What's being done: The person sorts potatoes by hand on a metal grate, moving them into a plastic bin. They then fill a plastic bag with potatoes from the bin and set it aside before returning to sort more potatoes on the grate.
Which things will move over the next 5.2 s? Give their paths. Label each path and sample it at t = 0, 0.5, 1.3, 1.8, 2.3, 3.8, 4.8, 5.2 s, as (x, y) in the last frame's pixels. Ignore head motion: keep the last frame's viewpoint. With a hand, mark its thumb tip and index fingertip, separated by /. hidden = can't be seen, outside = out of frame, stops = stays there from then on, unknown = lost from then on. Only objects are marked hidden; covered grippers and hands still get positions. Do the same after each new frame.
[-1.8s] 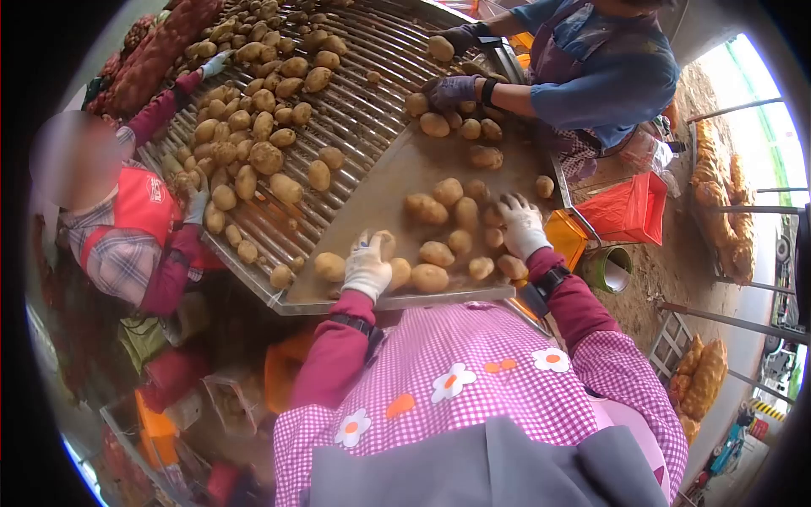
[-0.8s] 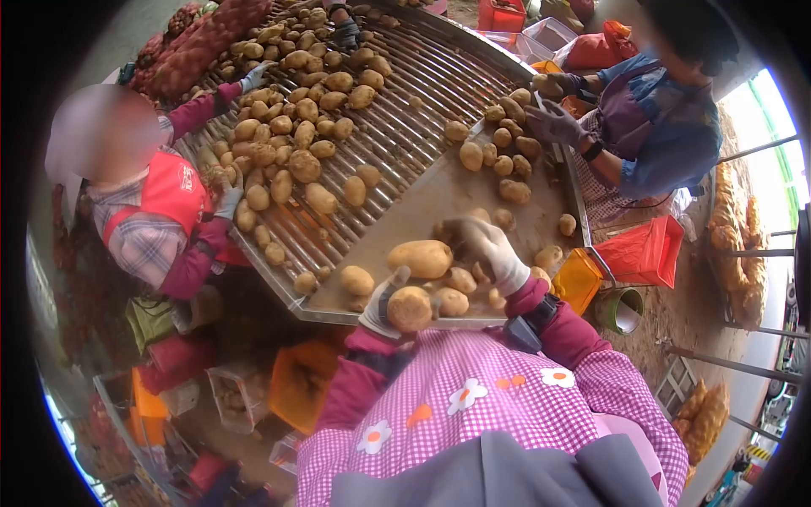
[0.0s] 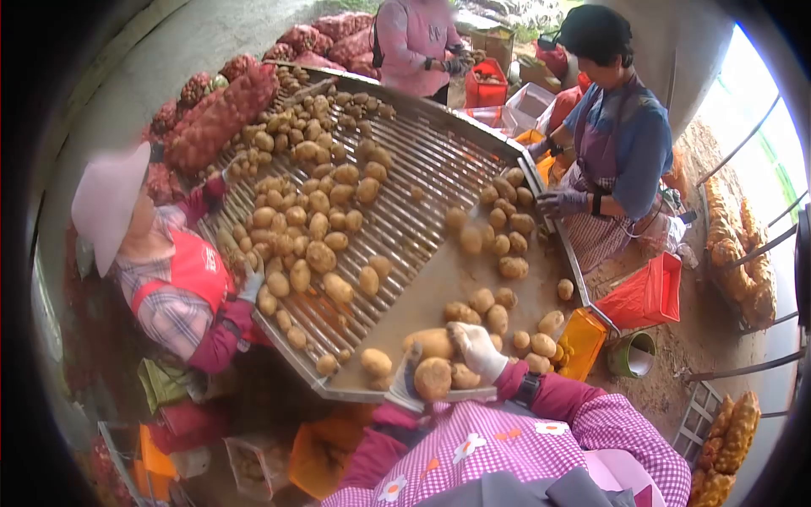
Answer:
handful of large potatoes: (431, 359) (421, 348) (366, 385) (348, 434) (346, 474) (312, 480) hidden hidden
oval yellow potato: (465, 375) (465, 375) (465, 375) (352, 382) (375, 360) stops
left hand: (413, 342)/(443, 345) (397, 339)/(432, 337) (335, 380)/(360, 364) (327, 423)/(350, 406) (325, 471)/(338, 459) (296, 481)/(305, 473) (306, 437)/(310, 430) (369, 386)/(359, 368)
right hand: (453, 329)/(445, 329) (457, 340)/(454, 319) (474, 351)/(456, 355) (357, 422)/(345, 394) (395, 414)/(371, 389) (399, 404)/(376, 384) (400, 409)/(380, 386) (449, 353)/(451, 329)

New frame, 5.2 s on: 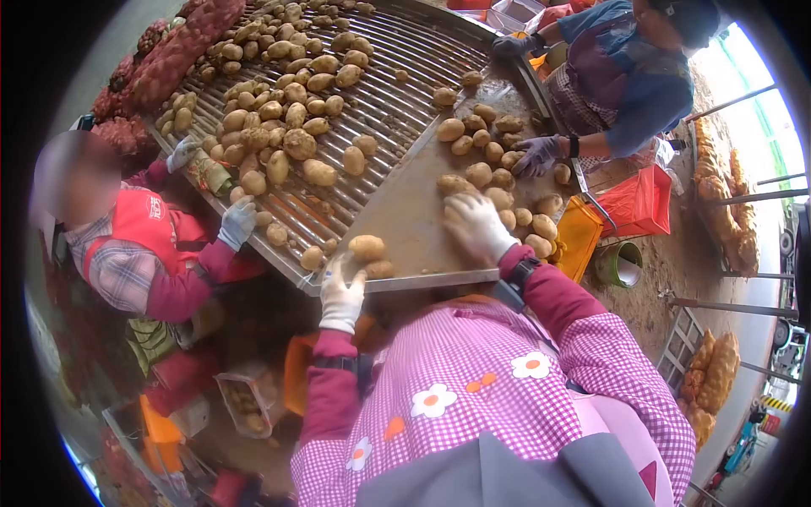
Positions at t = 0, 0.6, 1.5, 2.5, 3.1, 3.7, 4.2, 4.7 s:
oval yellow potato: (366, 248) (391, 230) (402, 267) (338, 386) hidden hidden hidden hidden
handful of round potatoes: hidden hidden (393, 232) (323, 366) hidden hidden hidden hidden
long brown potato: (456, 188) (456, 188) (456, 188) (431, 201) (364, 284) (310, 395) hidden hidden
left hand: (362, 274)/(349, 254) (367, 209)/(385, 212) (364, 235)/(395, 230) (307, 370)/(323, 373) (295, 373)/(303, 360) (292, 400)/(299, 388) (298, 315)/(307, 307) (345, 265)/(343, 266)
right hand: (450, 227)/(450, 200) (484, 257)/(475, 238) (449, 229)/(435, 201) (416, 193)/(407, 188) (334, 268)/(338, 280) (417, 281)/(412, 264) (475, 218)/(482, 192) (479, 199)/(480, 195)

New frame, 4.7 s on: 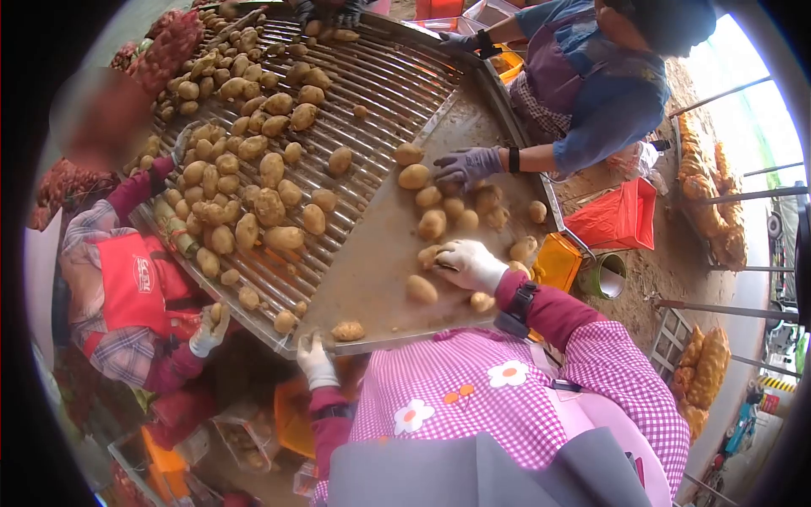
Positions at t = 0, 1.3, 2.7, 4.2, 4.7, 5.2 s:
handful of three large potatoes: hidden hidden (366, 287) (321, 396) (302, 431) (300, 439)
left hand: (316, 331)/(315, 330) (310, 332)/(312, 330) (357, 293)/(355, 285) (301, 380)/(333, 339) (290, 430)/(300, 425) (297, 453)/(295, 436)
right hand: (440, 271)/(441, 266) (273, 211)/(259, 193) (375, 246)/(378, 243) (364, 334)/(353, 315) (348, 362)/(341, 351) (356, 363)/(350, 355)

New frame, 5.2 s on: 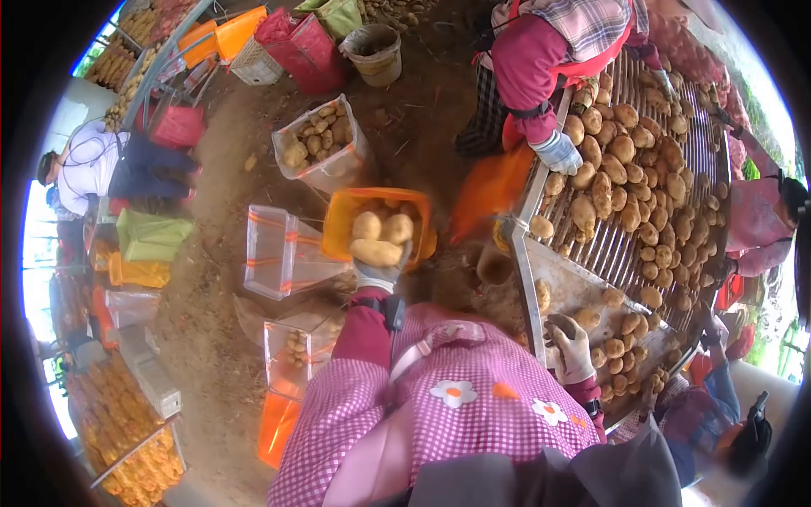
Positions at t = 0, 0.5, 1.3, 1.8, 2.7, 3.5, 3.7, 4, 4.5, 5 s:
handful of knobbly potatoes: hidden hidden (595, 213) (603, 244) (611, 328) (620, 320) (617, 315) (590, 303) (406, 264) hidden
left hand: (357, 237)/(379, 229) (420, 222)/(426, 226) (614, 208)/(585, 188) (624, 239)/(610, 232) (625, 317)/(620, 329) (625, 345)/(633, 304) (621, 323)/(626, 304) (587, 297)/(595, 290) (390, 241)/(404, 247) (487, 218)/(478, 198)
right hand: (554, 331)/(551, 318) (568, 354)/(568, 344) (556, 432)/(558, 426) (559, 432)/(561, 427) (602, 362)/(620, 345) (611, 361)/(634, 332) (616, 369)/(629, 330) (612, 363)/(607, 322) (580, 362)/(583, 351) (582, 374)/(597, 362)

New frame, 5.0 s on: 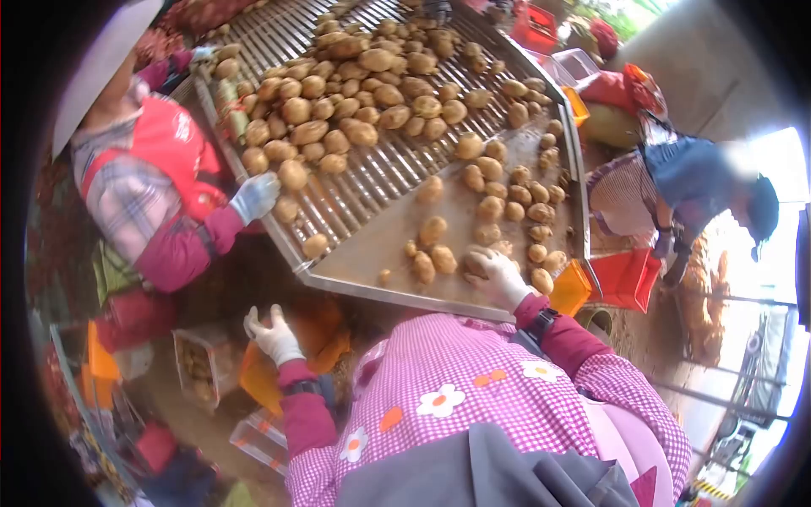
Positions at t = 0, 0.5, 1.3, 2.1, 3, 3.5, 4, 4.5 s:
left hand: (276, 307)/(258, 306) (369, 273)/(352, 255) (412, 260)/(415, 247) (389, 259)/(380, 257) stops
right hand: (468, 283)/(468, 258) (495, 265)/(499, 237) (518, 272)/(517, 259) (468, 168)/(469, 138) (348, 132)/(343, 104) (416, 202)/(402, 176) (406, 140)/(410, 121) (475, 178)/(473, 168)

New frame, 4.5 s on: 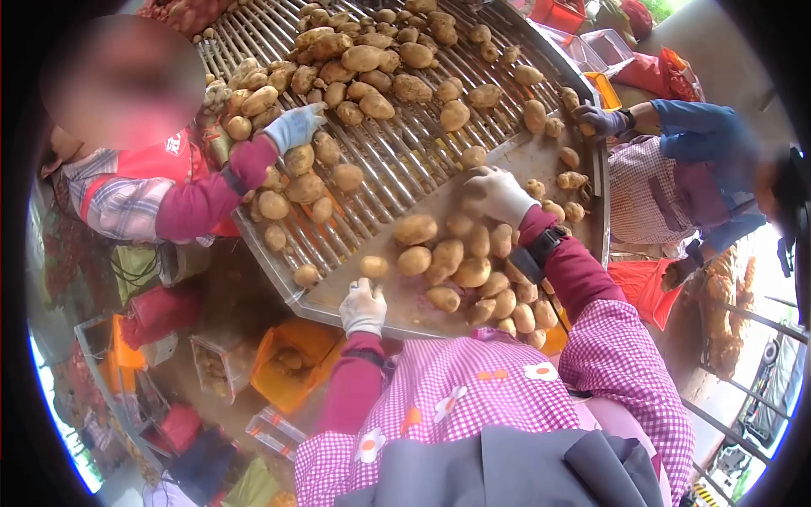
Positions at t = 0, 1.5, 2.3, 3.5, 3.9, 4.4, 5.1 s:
round yellow potato: (373, 267) (341, 364) (299, 404) hidden (300, 386) (210, 408) hidden
left hand: (379, 288)/(369, 287) (308, 340)/(337, 322) (321, 405)/(291, 381) (339, 384)/(349, 362) (285, 382)/(292, 375) (213, 398)/(217, 386) (271, 299)/(264, 293)
right hand: (470, 208)/(470, 193) (479, 222)/(469, 189) (422, 291)/(403, 264) (355, 396)/(331, 379) (353, 347)/(346, 335) (426, 330)/(423, 319) (480, 324)/(478, 316)

